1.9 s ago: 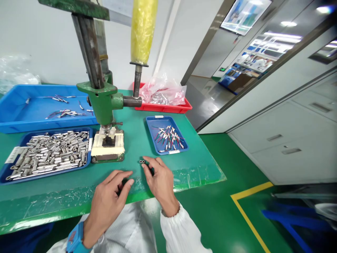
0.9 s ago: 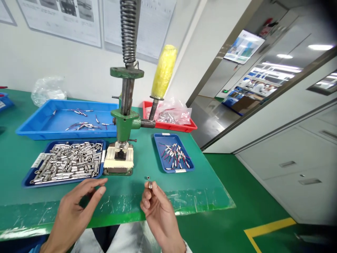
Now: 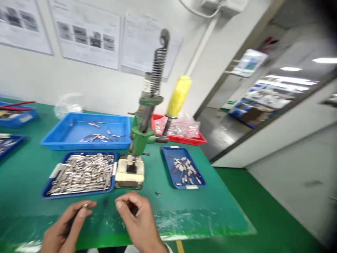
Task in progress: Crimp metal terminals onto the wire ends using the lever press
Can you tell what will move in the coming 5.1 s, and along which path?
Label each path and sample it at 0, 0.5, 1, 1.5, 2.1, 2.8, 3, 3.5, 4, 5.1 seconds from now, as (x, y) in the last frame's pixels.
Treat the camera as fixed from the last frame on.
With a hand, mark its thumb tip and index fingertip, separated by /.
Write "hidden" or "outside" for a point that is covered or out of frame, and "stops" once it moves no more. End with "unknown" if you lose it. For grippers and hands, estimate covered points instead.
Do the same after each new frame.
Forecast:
silver metal terminal sleeve: (85, 206) (94, 198) (103, 190) (112, 181) (113, 181) (111, 176) (111, 175) (119, 167) (133, 159) (134, 159)
short wire with white tip: hidden hidden (191, 160) (147, 183) (136, 196) (139, 173) (136, 166) (136, 163) stops
right hand: (120, 200)/(117, 206) (180, 160)/(178, 157) (190, 159)/(188, 156) (151, 177)/(148, 176) (139, 199)/(136, 197) (139, 177)/(138, 175) (136, 171)/(136, 171) (136, 163)/(133, 171) (136, 164)/(135, 175) (181, 72)/(173, 88)

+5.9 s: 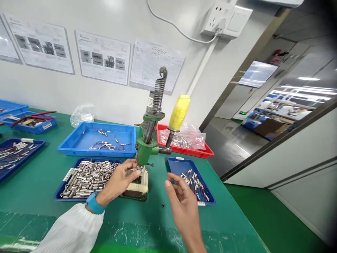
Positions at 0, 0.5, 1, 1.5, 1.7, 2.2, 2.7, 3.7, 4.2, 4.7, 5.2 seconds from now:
silver metal terminal sleeve: (140, 169) (128, 192) (135, 197) (136, 199) (136, 199) (138, 199) (136, 201) (139, 202) (120, 173) hidden hidden
short wire with white tip: (141, 172) (130, 199) (137, 204) (137, 205) (137, 205) (139, 204) (136, 206) (140, 208) (124, 180) hidden hidden
left hand: (140, 171)/(141, 173) (126, 189)/(129, 184) (132, 191)/(137, 185) (137, 194)/(137, 194) (136, 192)/(137, 193) (139, 194)/(141, 195) (139, 193)/(137, 204) (141, 198)/(142, 198) (121, 169)/(119, 167) (118, 179)/(119, 174) (145, 218)/(146, 211)
right hand: (166, 180)/(166, 175) (133, 199)/(126, 198) (139, 201)/(133, 212) (137, 204)/(131, 214) (137, 203)/(131, 214) (143, 204)/(134, 211) (139, 204)/(130, 213) (143, 207)/(137, 219) (157, 208)/(158, 202) (163, 206)/(162, 202) (156, 204)/(150, 209)

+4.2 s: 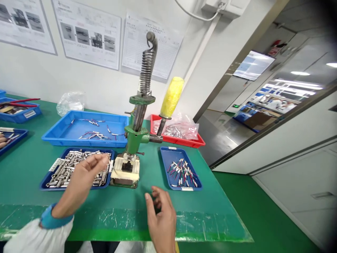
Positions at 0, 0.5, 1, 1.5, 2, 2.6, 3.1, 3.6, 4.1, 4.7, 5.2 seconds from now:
silver metal terminal sleeve: hidden hidden (133, 199) (122, 187) (114, 177) (109, 170) (118, 159) (128, 157) (128, 159) (127, 159) (131, 157)
short wire with white tip: hidden hidden hidden hidden (144, 168) (128, 162) (129, 161) (128, 162) (128, 162) (126, 162) (130, 161)
left hand: (109, 157)/(108, 155) (107, 167)/(109, 162) (134, 203)/(135, 196) (122, 191)/(124, 181) (115, 177)/(117, 172) (110, 174)/(110, 165) (119, 161)/(116, 155) (128, 156)/(130, 148) (125, 160)/(127, 152) (124, 159)/(126, 153) (130, 157)/(130, 159)
right hand: (146, 194)/(148, 188) (152, 192)/(152, 188) (144, 190)/(139, 195) (175, 163)/(172, 164) (148, 169)/(145, 168) (127, 162)/(128, 172) (128, 163)/(128, 172) (129, 163)/(129, 173) (157, 148)/(157, 152) (178, 100)/(184, 95) (146, 158)/(145, 157)

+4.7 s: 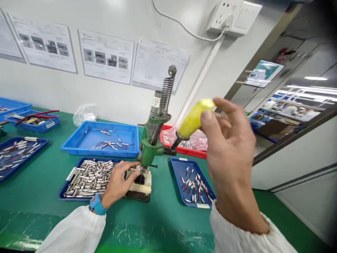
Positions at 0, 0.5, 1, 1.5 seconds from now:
yellow press lever handle: (195, 118) (187, 112) stops
silver metal terminal sleeve: (142, 171) (146, 169) (127, 172) (132, 183)
short wire with white tip: (142, 174) (146, 173) (129, 179) (135, 184)
left hand: (140, 170)/(141, 165) (146, 170)/(145, 171) (128, 170)/(129, 166) (132, 184)/(133, 179)
right hand: (202, 120)/(206, 114) (159, 170)/(159, 168) (160, 170)/(158, 171) (160, 172)/(157, 174)

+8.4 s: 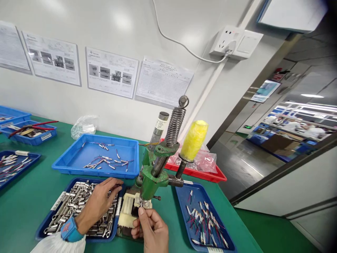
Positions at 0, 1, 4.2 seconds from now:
silver metal terminal sleeve: hidden (122, 184) (144, 203)
left hand: (122, 187)/(124, 186) (122, 185)/(123, 180) (139, 204)/(140, 192)
right hand: (142, 206)/(137, 219) (140, 207)/(138, 224) (178, 200)/(177, 205)

